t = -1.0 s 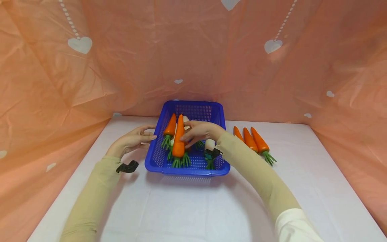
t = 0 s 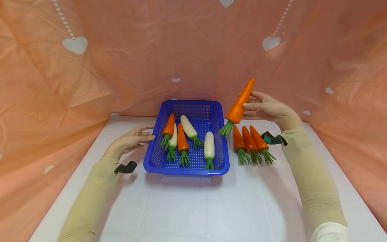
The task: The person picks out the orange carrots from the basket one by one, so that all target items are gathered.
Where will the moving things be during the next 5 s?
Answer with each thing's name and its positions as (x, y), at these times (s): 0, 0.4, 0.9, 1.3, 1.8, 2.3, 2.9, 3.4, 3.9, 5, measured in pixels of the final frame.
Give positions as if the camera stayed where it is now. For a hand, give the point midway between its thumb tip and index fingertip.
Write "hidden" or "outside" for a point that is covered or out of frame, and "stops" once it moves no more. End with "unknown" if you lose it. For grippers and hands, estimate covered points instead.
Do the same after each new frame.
orange toy carrot: (239, 106) (277, 112) (285, 128) (278, 136) (271, 139) stops
right hand: (239, 100) (279, 106) (285, 123) (276, 131) (269, 134) (268, 134) (269, 135) (272, 139) (273, 138) (228, 102)

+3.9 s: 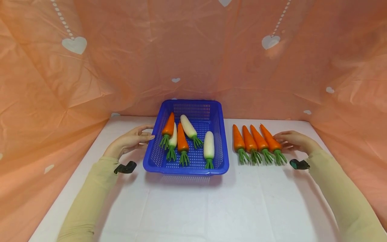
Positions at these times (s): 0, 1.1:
right hand: (273, 137) (228, 102)

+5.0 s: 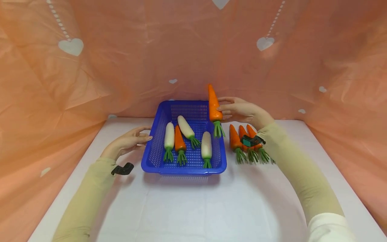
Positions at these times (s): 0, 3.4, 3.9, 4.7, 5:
orange toy carrot: (214, 108) (277, 138) stops

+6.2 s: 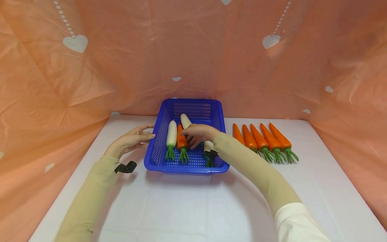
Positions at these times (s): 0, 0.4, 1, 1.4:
right hand: (179, 134) (177, 136) (174, 143) unknown

